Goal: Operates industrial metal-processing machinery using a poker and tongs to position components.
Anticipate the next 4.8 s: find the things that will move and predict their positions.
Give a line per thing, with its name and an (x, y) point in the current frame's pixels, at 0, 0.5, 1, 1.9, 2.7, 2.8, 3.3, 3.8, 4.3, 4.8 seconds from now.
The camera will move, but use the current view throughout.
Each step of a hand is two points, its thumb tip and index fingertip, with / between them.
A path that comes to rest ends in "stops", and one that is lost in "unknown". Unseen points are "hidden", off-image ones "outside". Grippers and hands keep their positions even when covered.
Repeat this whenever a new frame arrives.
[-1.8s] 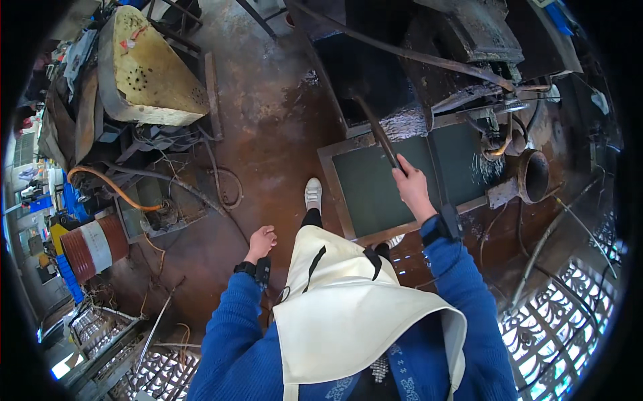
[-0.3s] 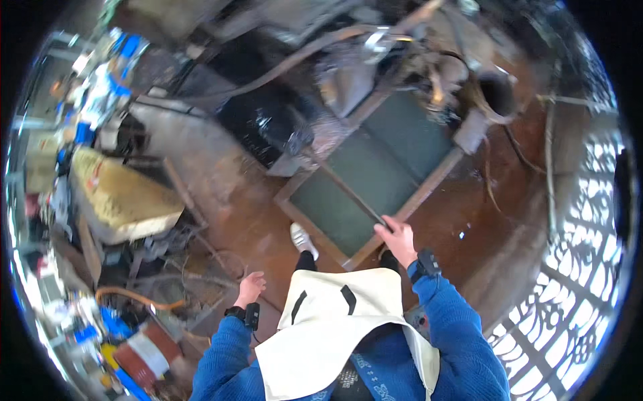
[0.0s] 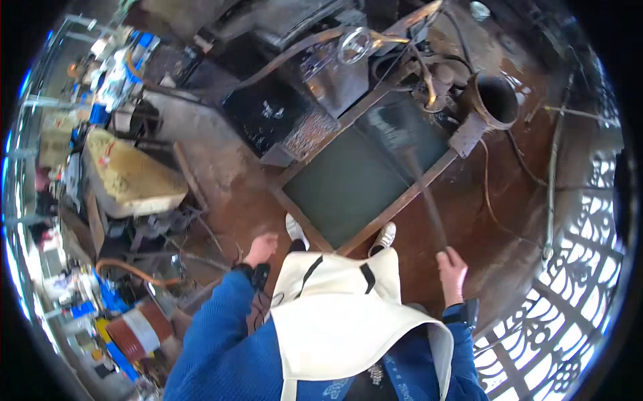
long-handled metal shovel: (416, 172) (516, 126) (501, 146) (295, 135) (286, 66) (274, 74) (263, 82) (258, 67) (264, 71) (292, 143)
left hand: (275, 244)/(277, 237) (266, 268)/(271, 266) (267, 273)/(270, 266) (232, 260)/(234, 256) (223, 268)/(225, 265) (217, 273)/(219, 270) (224, 270)/(226, 268) (224, 271)/(226, 269) (228, 269)/(230, 267) (238, 262)/(241, 258)
right hand: (442, 253)/(442, 250) (511, 155)/(515, 157) (499, 194)/(496, 192) (330, 181)/(347, 189) (289, 81)/(295, 80) (284, 88)/(289, 86) (273, 109)/(277, 111) (261, 81)/(266, 82) (275, 97)/(278, 96) (325, 195)/(327, 189)

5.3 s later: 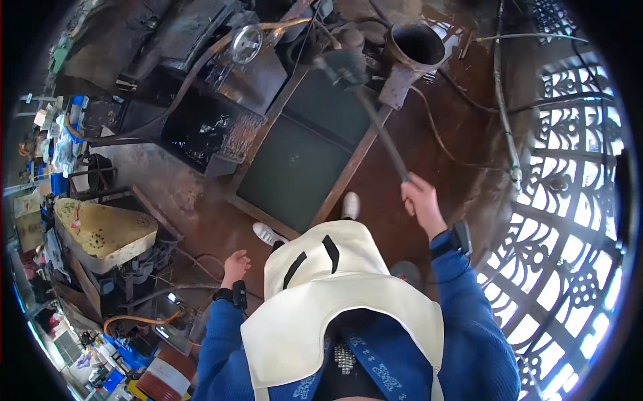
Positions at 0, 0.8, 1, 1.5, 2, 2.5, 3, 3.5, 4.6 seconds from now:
long-handled metal shovel: (374, 118) (466, 55) (487, 60) (417, 100) (360, 135) (346, 149) (342, 156) (348, 147) (355, 140)
left hand: (245, 260)/(246, 253) (270, 305)/(270, 299) (278, 303)/(275, 302) (344, 301)/(341, 294) (394, 294)/(390, 290) (408, 288)/(406, 284) (411, 285)/(410, 282) (410, 276)/(408, 273) (409, 271)/(408, 267)
right hand: (406, 186)/(403, 188) (476, 73)/(478, 73) (490, 81)/(491, 88) (457, 108)/(453, 111) (368, 130)/(360, 126) (340, 149)/(341, 146) (340, 155)/(341, 148) (353, 141)/(351, 138) (364, 128)/(352, 130)

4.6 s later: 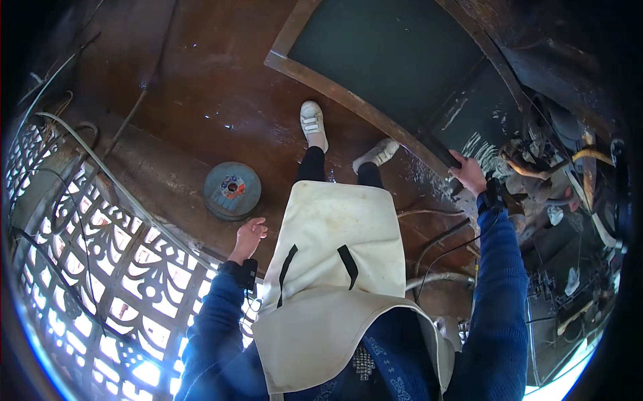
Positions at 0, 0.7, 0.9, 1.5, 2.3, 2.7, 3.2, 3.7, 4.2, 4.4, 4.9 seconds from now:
long-handled metal shovel: (438, 149) (434, 144) (431, 140) (429, 140) (426, 127) (411, 120) (395, 108) (390, 107) (389, 106) stops
left hand: (261, 228)/(264, 222) (262, 220)/(266, 213) (260, 217)/(264, 211) (261, 212)/(264, 207) (264, 209)/(267, 203) unknown
right hand: (453, 169)/(452, 149) (448, 161)/(447, 145) (447, 160)/(445, 144) (442, 158)/(440, 146) (434, 139)/(431, 123) (417, 131)/(415, 116) (395, 114)/(393, 101) (390, 112)/(388, 98) (393, 115)/(391, 99) (394, 116)/(392, 100) (398, 119)/(395, 103)

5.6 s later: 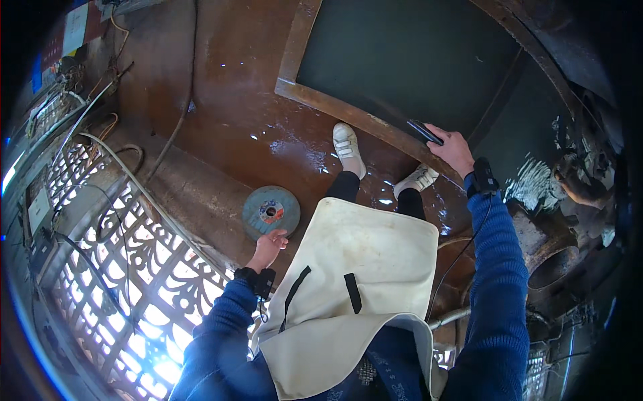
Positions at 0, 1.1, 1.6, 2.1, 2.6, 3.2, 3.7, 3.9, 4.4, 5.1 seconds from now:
long-handled metal shovel: (409, 122) (398, 118) (398, 118) (400, 116) (391, 115) (392, 112) (387, 113) (384, 114) (303, 109) outside
right hand: (431, 144)/(427, 124) (433, 151)/(429, 131) (434, 154)/(431, 133) (438, 157)/(436, 137) (440, 163)/(438, 142) (443, 169)/(442, 147) (445, 176)/(444, 155) (450, 184)/(448, 163) (406, 198)/(402, 165) outside

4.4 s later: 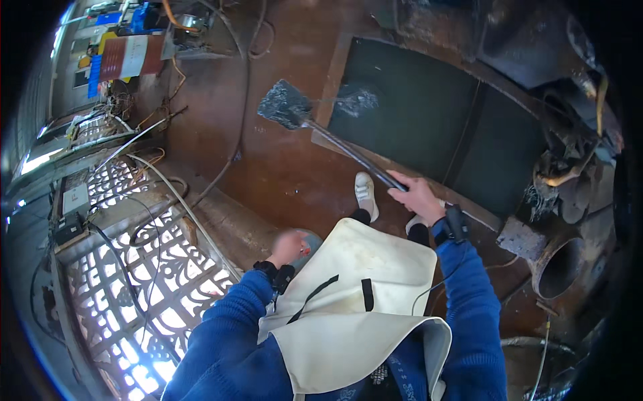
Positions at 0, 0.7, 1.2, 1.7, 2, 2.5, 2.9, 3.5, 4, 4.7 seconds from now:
long-handled metal shovel: (330, 138) (479, 333) (552, 334) (549, 311) (553, 308) (475, 242) (469, 140) hidden hidden hidden
left hand: (300, 242)/(305, 237) (294, 164)/(305, 163) (314, 193)/(327, 186) (286, 221)/(296, 212) (262, 214)/(272, 207) (199, 171)/(204, 164) (176, 141)/(181, 136) (193, 24)/(199, 22) outside unknown
right hand: (395, 193)/(392, 174) outside/(434, 389) (519, 354)/(525, 350) (524, 326)/(524, 324) (534, 320)/(532, 324) (465, 260)/(462, 270) (471, 157)/(468, 161) (518, 45)/(532, 68) unknown

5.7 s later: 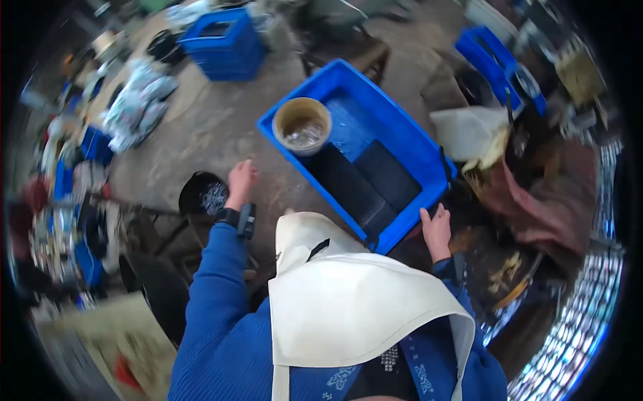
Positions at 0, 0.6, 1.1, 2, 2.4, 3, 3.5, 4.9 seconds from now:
left hand: (251, 160)/(255, 162) (258, 84)/(260, 89) (265, 48)/(267, 51) (409, 14)/(411, 20) (504, 38)/(505, 41) (567, 66)/(564, 64) (564, 65)/(566, 61) (572, 56)/(575, 57)
right hand: (423, 211)/(440, 205) (421, 220)/(431, 236) (368, 124)/(381, 132) (316, 84)/(320, 90) (318, 93)/(318, 99) (363, 76)/(361, 84) (346, 102)/(342, 104) unknown

